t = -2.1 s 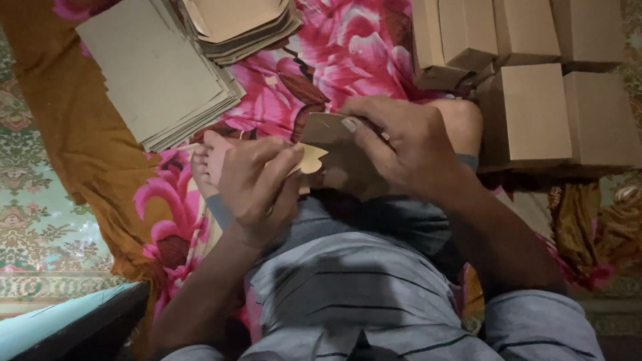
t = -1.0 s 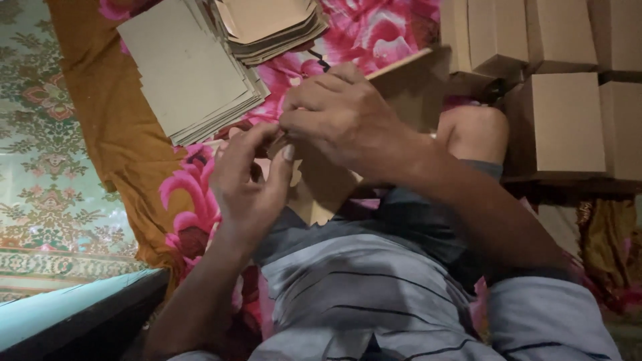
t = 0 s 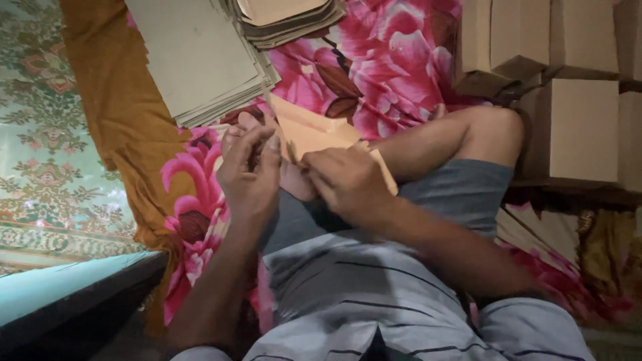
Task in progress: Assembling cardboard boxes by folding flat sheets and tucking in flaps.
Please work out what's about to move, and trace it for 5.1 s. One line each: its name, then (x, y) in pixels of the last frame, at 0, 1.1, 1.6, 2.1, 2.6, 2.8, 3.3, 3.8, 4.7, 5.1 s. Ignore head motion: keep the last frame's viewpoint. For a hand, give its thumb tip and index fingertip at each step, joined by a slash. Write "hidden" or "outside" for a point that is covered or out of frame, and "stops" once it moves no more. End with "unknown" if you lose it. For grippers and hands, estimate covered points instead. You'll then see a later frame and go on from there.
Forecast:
brown die-cut cardboard box blank: (321, 138) (343, 151) (344, 153) (342, 155) (346, 151) (345, 152) (342, 148) (339, 147) stops
left hand: (272, 141)/(268, 129) (359, 167)/(360, 161) (367, 173)/(369, 170) (357, 191)/(357, 185) (355, 197)/(352, 196) (356, 193)/(356, 194) (362, 183)/(359, 182) (357, 162)/(353, 165) (356, 169)/(351, 169) (351, 175)/(346, 172)
right hand: (309, 175)/(303, 162) (403, 184)/(393, 183) (407, 185)/(387, 180) (401, 196)/(391, 186) (385, 203)/(380, 198) (389, 200)/(380, 195) (391, 178)/(383, 173) (387, 152)/(377, 151) (389, 175)/(377, 171) (380, 179)/(371, 174)

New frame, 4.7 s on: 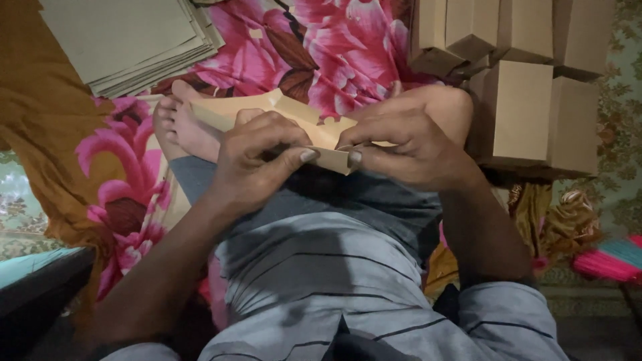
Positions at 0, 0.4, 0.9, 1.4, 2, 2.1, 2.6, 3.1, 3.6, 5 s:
brown die-cut cardboard box blank: (299, 127) (293, 129) (284, 129) (297, 118) (297, 119) (298, 120) (299, 114) (309, 115) (323, 109) (320, 104)
left hand: (315, 150)/(310, 151) (310, 157)/(304, 154) (267, 173)/(286, 191) (287, 178)/(287, 203) (287, 181)/(287, 196) (288, 180)/(289, 194) (289, 176)/(291, 191) (291, 178)/(291, 190) (312, 178)/(312, 191) (329, 163)/(326, 176)
right hand: (351, 157)/(338, 153) (341, 162)/(331, 155) (321, 201)/(318, 198) (306, 188)/(302, 189) (300, 192)/(299, 187) (300, 192)/(300, 185) (301, 191)/(300, 184) (341, 188)/(339, 200) (335, 168)/(339, 177) (353, 155)/(353, 166)

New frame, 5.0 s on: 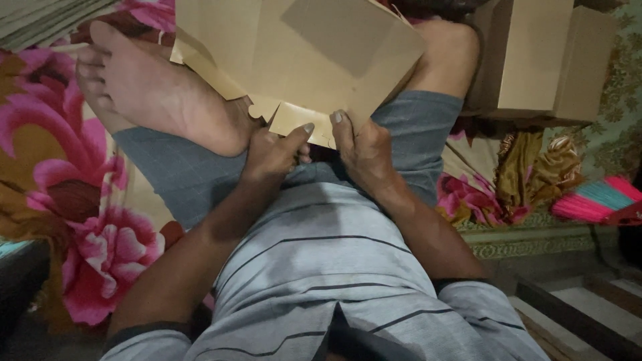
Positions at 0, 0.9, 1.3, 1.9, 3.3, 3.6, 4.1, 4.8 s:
brown die-cut cardboard box blank: (296, 50) (311, 62) (313, 64) (314, 66) (311, 71) (343, 101) (345, 104) (322, 117)
left hand: (311, 126)/(308, 141) (311, 136)/(306, 152) (312, 138)/(308, 156) (313, 139)/(306, 157) (186, 33)/outside (292, 56)/(302, 12) (311, 82)/(315, 82) (318, 99)/(322, 103)
right hand: (339, 115)/(340, 128) (375, 131)/(378, 153) (339, 148)/(343, 161) (329, 145)/(332, 150) (376, 55)/(346, 38) (385, 68)/(362, 58) (384, 70)/(366, 72) (365, 97)/(350, 96)

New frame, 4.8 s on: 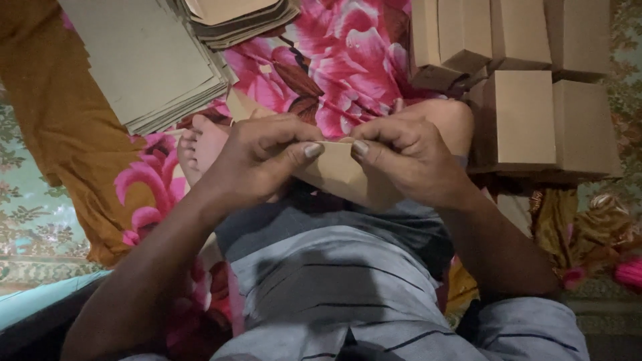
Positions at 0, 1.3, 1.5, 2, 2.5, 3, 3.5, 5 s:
brown die-cut cardboard box blank: (326, 160) (295, 158) (294, 158) (282, 156) (278, 156) (280, 155) (280, 158) (284, 169)
left hand: (320, 147)/(325, 151) (316, 163)/(318, 179) (313, 164)/(326, 164) (316, 177)/(321, 180) (311, 172)/(312, 176) (308, 180)/(308, 184) (312, 183)/(312, 187) (313, 227)/(318, 229)
right hand: (356, 149)/(347, 149) (346, 176)/(318, 165) (343, 185)/(324, 158) (344, 182)/(330, 180) (343, 200)/(327, 175) (337, 189)/(332, 192) (333, 193)/(330, 192) (339, 226)/(321, 224)

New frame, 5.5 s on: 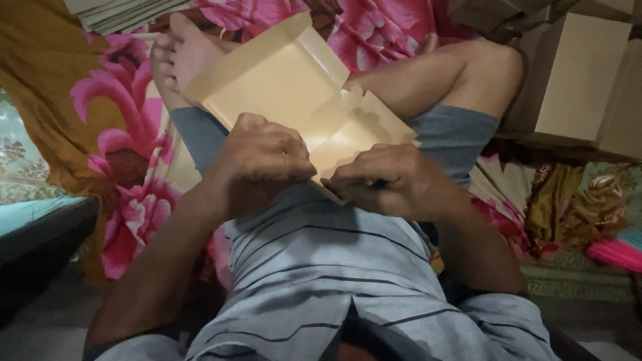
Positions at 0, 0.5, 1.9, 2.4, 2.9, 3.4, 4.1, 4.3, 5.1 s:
brown die-cut cardboard box blank: (301, 105) (322, 101) (328, 95) (323, 94) (324, 96) (316, 95) (324, 86) (323, 86) (306, 80)
left hand: (312, 171)/(322, 172) (344, 152)/(343, 145) (362, 107)/(348, 121) (363, 111)/(359, 112) (362, 110)/(351, 118) (368, 124)/(358, 127) (353, 101)/(348, 93) (347, 93)/(347, 90) (339, 91)/(339, 89)
right hand: (340, 193)/(328, 182) (370, 166)/(361, 151) (383, 134)/(378, 121) (388, 113)/(374, 109) (388, 127)/(377, 122) (373, 122)/(367, 118) (390, 103)/(382, 105) (391, 101)/(379, 95) (373, 97)/(351, 84)

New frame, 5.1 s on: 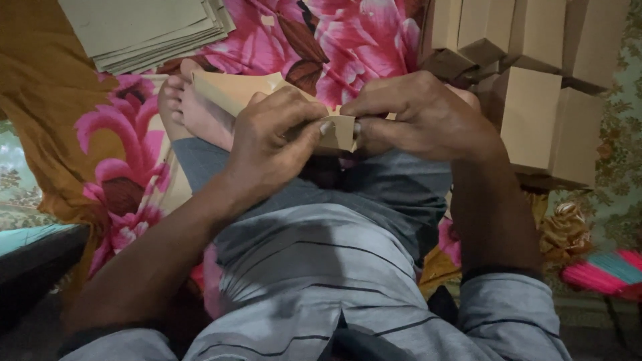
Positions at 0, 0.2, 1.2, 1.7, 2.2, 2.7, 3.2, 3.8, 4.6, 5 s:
left hand: (329, 121)/(328, 120) (331, 125)/(330, 121) (338, 136)/(342, 137) (335, 138)/(341, 138) (335, 137)/(338, 137) (334, 136)/(336, 137) (332, 134)/(333, 133) (336, 132)/(337, 126) (334, 132)/(335, 133) (336, 139)/(338, 141)
right hand: (357, 126)/(338, 116) (354, 127)/(338, 120) (365, 138)/(353, 134) (361, 147)/(352, 139) (363, 146)/(353, 136) (355, 146)/(346, 138) (352, 137)/(343, 131) (366, 140)/(353, 112) (363, 137)/(357, 111) (361, 146)/(352, 119)

